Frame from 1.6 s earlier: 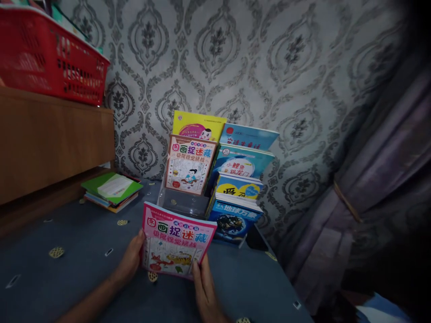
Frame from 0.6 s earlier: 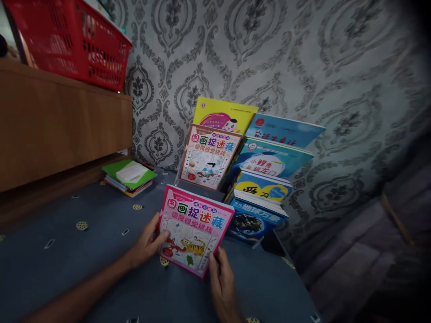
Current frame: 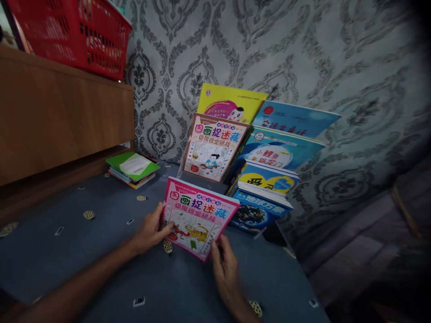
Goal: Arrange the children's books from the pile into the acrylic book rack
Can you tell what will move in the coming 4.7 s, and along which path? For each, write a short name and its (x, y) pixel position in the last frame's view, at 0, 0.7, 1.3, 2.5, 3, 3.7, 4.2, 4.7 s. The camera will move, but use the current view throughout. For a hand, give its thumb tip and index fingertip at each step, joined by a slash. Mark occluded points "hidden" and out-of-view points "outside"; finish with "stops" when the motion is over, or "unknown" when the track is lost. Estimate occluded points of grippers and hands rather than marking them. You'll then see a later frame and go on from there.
pink picture book: (195, 221) (192, 217) (190, 208) (214, 140) (214, 138) (212, 149) (207, 156) (225, 133)
left hand: (173, 223)/(171, 215) (170, 214)/(166, 213) (169, 207)/(164, 206) (187, 144)/(186, 142) (187, 144)/(185, 143) (186, 153)/(187, 150) (183, 161)/(182, 158) (193, 139)/(193, 135)
right hand: (212, 241)/(206, 233) (213, 231)/(210, 219) (210, 224)/(205, 217) (237, 152)/(233, 145) (237, 153)/(235, 147) (234, 162)/(231, 158) (227, 170)/(226, 166) (244, 151)/(242, 143)

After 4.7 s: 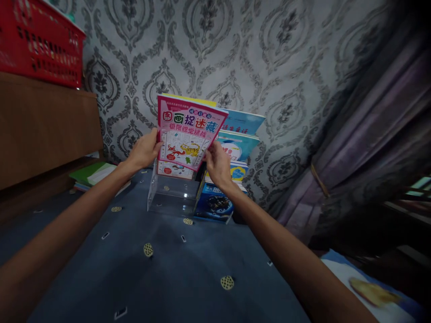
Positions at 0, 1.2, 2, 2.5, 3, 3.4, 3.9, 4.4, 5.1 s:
pink picture book: (187, 136) (179, 136) (181, 148) stops
left hand: (161, 144)/(161, 140) (158, 145)/(159, 140) (159, 154)/(160, 152) (160, 155)/(160, 151) (160, 149)/(160, 149) (160, 146)/(160, 149) (161, 147)/(160, 148) (164, 145)/(161, 141) (162, 140)/(160, 144)

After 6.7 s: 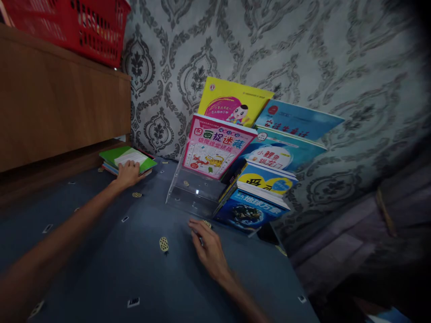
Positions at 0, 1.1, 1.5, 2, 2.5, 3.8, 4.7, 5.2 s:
green picture book: (128, 159) (140, 241) (143, 250) (145, 248) (141, 247) (147, 247) (146, 255) (153, 244)
left hand: (144, 173)/(140, 166) (161, 289)/(177, 274) (136, 218)/(145, 216) (132, 214)/(140, 208) (133, 213)/(140, 208) (132, 214)/(140, 209) (130, 283)/(145, 265) (138, 256)/(133, 263)
right hand: (192, 234)/(182, 226) (185, 245)/(178, 236) (175, 257)/(170, 244) (129, 250)/(135, 227) (164, 248)/(170, 228) (91, 316)/(104, 269) (162, 304)/(167, 262) (179, 262)/(174, 255)

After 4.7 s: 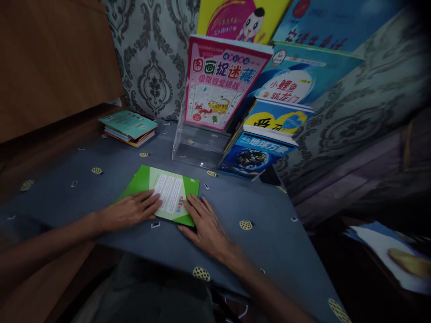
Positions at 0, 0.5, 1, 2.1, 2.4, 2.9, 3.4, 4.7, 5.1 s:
green picture book: (162, 194) (166, 185) (178, 162) (183, 206) (184, 206) (184, 207) (182, 207) (176, 190) (175, 187)
left hand: (154, 215)/(163, 204) (155, 195)/(153, 201) (157, 148)/(152, 161) (165, 181)/(169, 176) (164, 181)/(167, 176) (165, 181)/(170, 173) (166, 182)/(171, 173) (167, 168)/(172, 162) (167, 168)/(172, 162)
right hand: (180, 226)/(181, 200) (191, 199)/(186, 196) (204, 171)/(204, 171) (170, 186)/(169, 176) (171, 185)/(170, 171) (200, 186)/(197, 175) (202, 198)/(198, 185) (191, 227)/(186, 203) (165, 228)/(158, 212)

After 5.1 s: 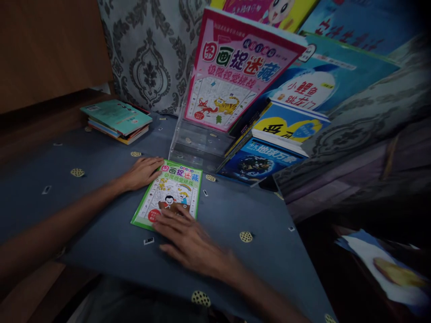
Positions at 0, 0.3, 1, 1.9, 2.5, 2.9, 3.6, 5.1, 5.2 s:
green picture book: (170, 195) (171, 193) (171, 199) (169, 195) (172, 196) (171, 198) (173, 199) (183, 187) (182, 188)
left hand: (161, 171)/(166, 164) (160, 171)/(165, 164) (160, 170)/(165, 164) (160, 171)/(165, 164) (160, 171)/(166, 165) (160, 171)/(166, 164) (158, 166)/(166, 159) (160, 198)/(174, 191) (159, 199)/(173, 193)
right hand: (159, 249)/(150, 227) (135, 247)/(130, 220) (186, 185)/(184, 174) (150, 252)/(150, 217) (180, 237)/(176, 209) (190, 183)/(188, 171) (191, 183)/(192, 173) (205, 173)/(200, 172) (204, 173)/(198, 172)

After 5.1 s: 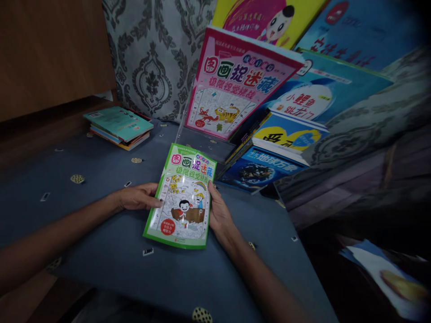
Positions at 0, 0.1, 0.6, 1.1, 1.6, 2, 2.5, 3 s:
green picture book: (183, 196) (183, 196) (183, 186) (184, 183) (181, 179) stops
left hand: (160, 207)/(174, 199) (159, 208)/(174, 201) (159, 198)/(172, 190) (158, 190)/(171, 183) (159, 190)/(169, 184) (157, 190)/(169, 184) (156, 192)/(169, 183) (155, 190)/(164, 182)

